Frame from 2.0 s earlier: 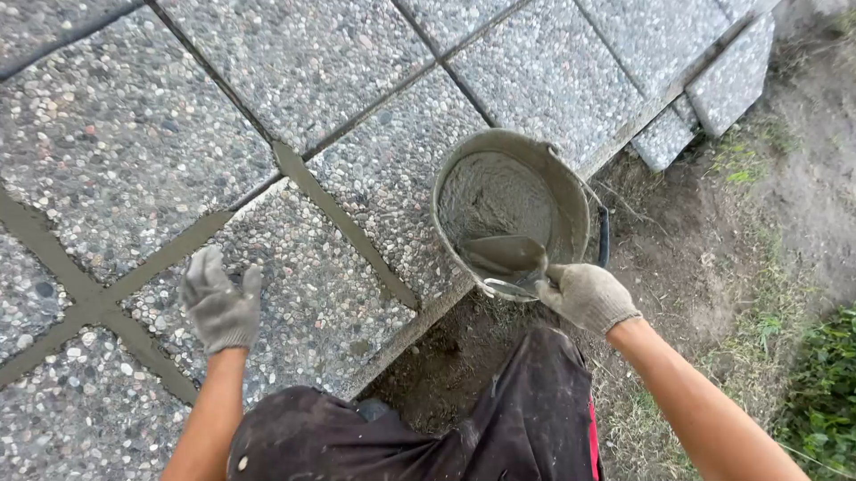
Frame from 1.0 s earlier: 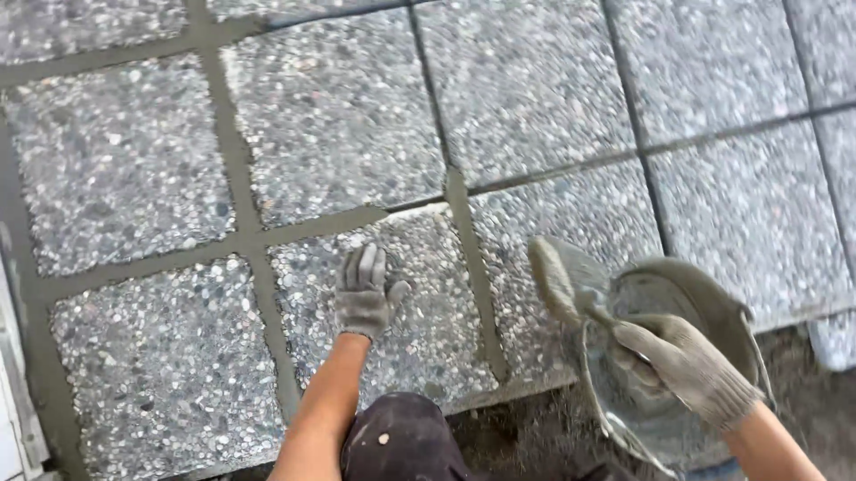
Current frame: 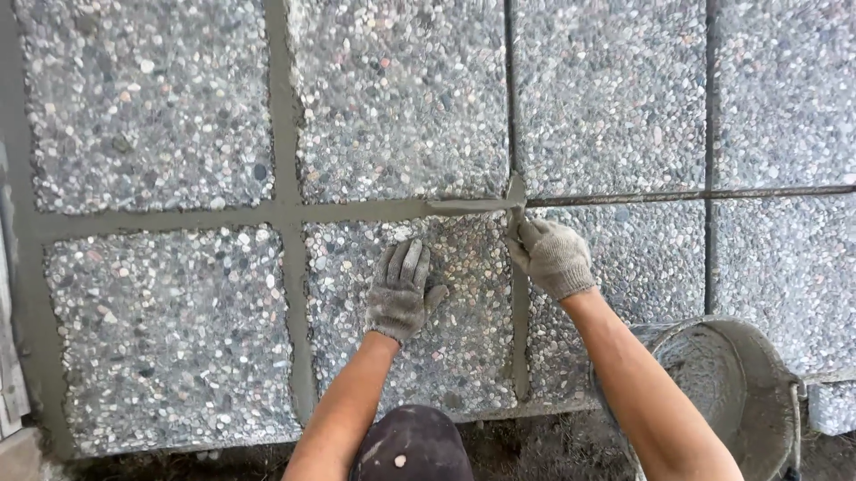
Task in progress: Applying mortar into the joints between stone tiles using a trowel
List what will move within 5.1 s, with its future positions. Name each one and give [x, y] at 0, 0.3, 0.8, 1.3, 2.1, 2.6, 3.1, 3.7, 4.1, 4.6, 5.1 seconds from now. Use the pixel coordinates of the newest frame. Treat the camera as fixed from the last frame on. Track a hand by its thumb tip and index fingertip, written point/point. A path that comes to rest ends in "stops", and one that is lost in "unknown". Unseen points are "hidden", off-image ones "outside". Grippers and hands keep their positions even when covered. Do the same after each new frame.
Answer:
metal trowel: [475, 206] [474, 209] [482, 213] [419, 249] [481, 237] [475, 237] [515, 204] [516, 242] [517, 236] [481, 240] [420, 243]
left hand: [445, 289]/[427, 250] [443, 290]/[425, 251] [441, 292]/[425, 253] [421, 300]/[414, 263] [424, 285]/[403, 246] [424, 283]/[403, 247] [425, 285]/[406, 248] [427, 286]/[406, 249] [425, 285]/[403, 245] [425, 285]/[406, 248] [385, 281]/[368, 255]
right hand: [513, 244]/[525, 237] [514, 246]/[529, 246] [488, 264]/[488, 275] [433, 268]/[421, 281] [487, 265]/[470, 274] [485, 269]/[462, 282] [506, 220]/[495, 220] [505, 264]/[488, 272] [511, 261]/[495, 269] [471, 272]/[458, 286] [435, 308]/[437, 321]

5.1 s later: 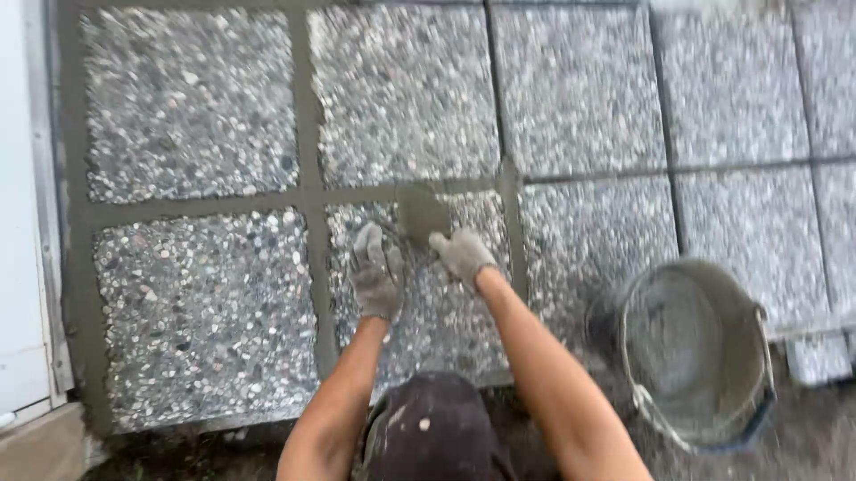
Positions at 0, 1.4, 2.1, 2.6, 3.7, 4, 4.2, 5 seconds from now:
metal trowel: [423, 215] outside outside outside outside outside outside outside
mortar bucket with handle: [687, 350] [672, 345] outside outside outside [822, 339] [821, 337] outside
left hand: [394, 250]/[378, 227] [614, 243]/[620, 207] [639, 238]/[639, 203] [647, 235]/[645, 203] [632, 245]/[638, 210] [641, 240]/[646, 210] [654, 241]/[654, 210] [632, 244]/[633, 209]
right hand: [440, 271]/[443, 285] outside/[757, 451] outside outside outside outside outside outside

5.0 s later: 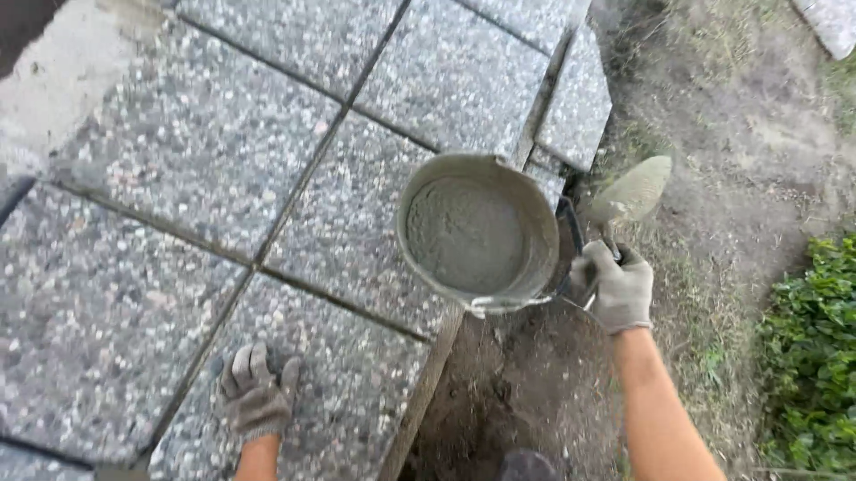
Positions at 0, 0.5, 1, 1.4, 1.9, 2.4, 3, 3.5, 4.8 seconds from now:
metal trowel: [631, 194] [505, 193] [487, 206] [525, 202] [505, 196] [496, 207] [465, 190] [493, 210] [471, 223]
right hand: [587, 242]/[591, 251] [516, 222]/[538, 238] [506, 220]/[534, 247] [553, 203]/[586, 223] [545, 212]/[568, 218] [528, 210]/[556, 240] [467, 213]/[498, 222] [503, 228]/[528, 240] [492, 254]/[519, 262]

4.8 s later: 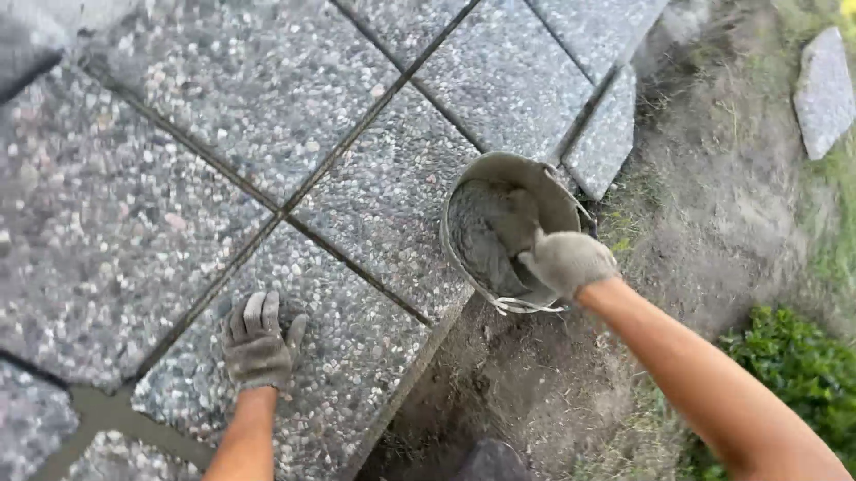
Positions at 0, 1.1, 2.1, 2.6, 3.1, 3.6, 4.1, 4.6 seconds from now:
metal trowel: [515, 223] [504, 256] [533, 257] [516, 237] [515, 229] [528, 225] [524, 224] [513, 209]
right hand: [529, 257]/[549, 270] [544, 282]/[540, 286] [545, 268]/[568, 265] [528, 227]/[539, 236] [549, 191]/[560, 205] [568, 209]/[564, 224] [566, 228]/[567, 251] [539, 193]/[534, 198]

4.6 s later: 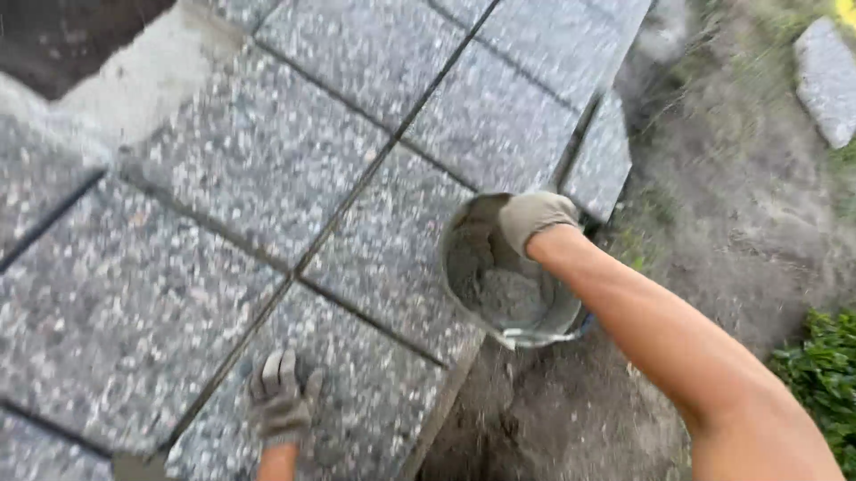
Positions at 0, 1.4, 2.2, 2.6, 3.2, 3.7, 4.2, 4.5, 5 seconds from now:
metal trowel: [503, 247] [503, 307] [510, 290] [524, 286] [492, 299] [527, 258] [433, 354] [265, 417] [181, 416]
left hand: [318, 375]/[291, 354] [318, 378]/[288, 355] [323, 313]/[289, 302] [313, 380]/[274, 370] [312, 381]/[273, 370] [310, 385]/[270, 376] outside outside outside
right hand: [524, 228]/[523, 234] [537, 323]/[549, 351] [541, 320]/[553, 329] [554, 317]/[568, 325] [522, 313]/[544, 338] [564, 296]/[567, 319] [491, 422]/[488, 413] [336, 440]/[331, 442] [228, 401]/[244, 385]

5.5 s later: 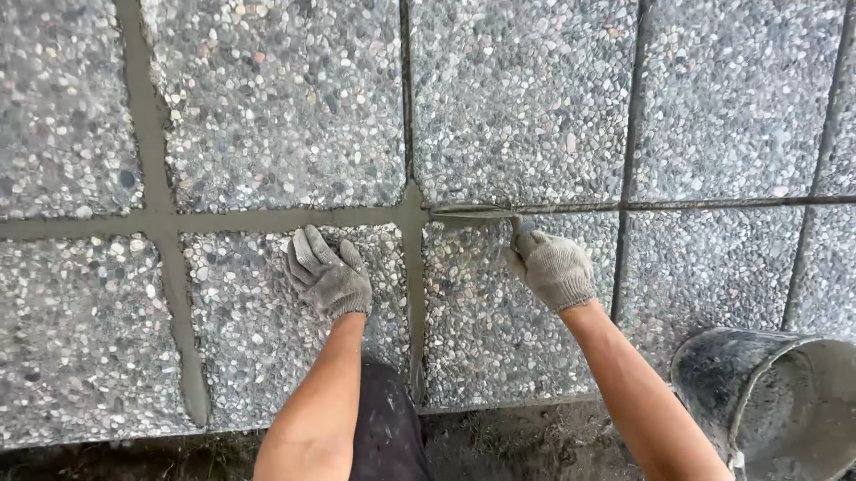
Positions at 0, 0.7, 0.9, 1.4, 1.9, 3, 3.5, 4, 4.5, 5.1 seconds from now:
metal trowel: [473, 215] [428, 270] [454, 257] [476, 264] [503, 256] [481, 219] [472, 217] [523, 243] [520, 249] [503, 206]
right hand: [508, 262]/[522, 259] [445, 305]/[437, 320] [462, 289]/[446, 301] [490, 295]/[472, 306] [510, 288]/[496, 301] [477, 248]/[457, 250] [475, 262]/[461, 262] [500, 254]/[486, 259] [493, 260]/[471, 262] [492, 234]/[485, 240]

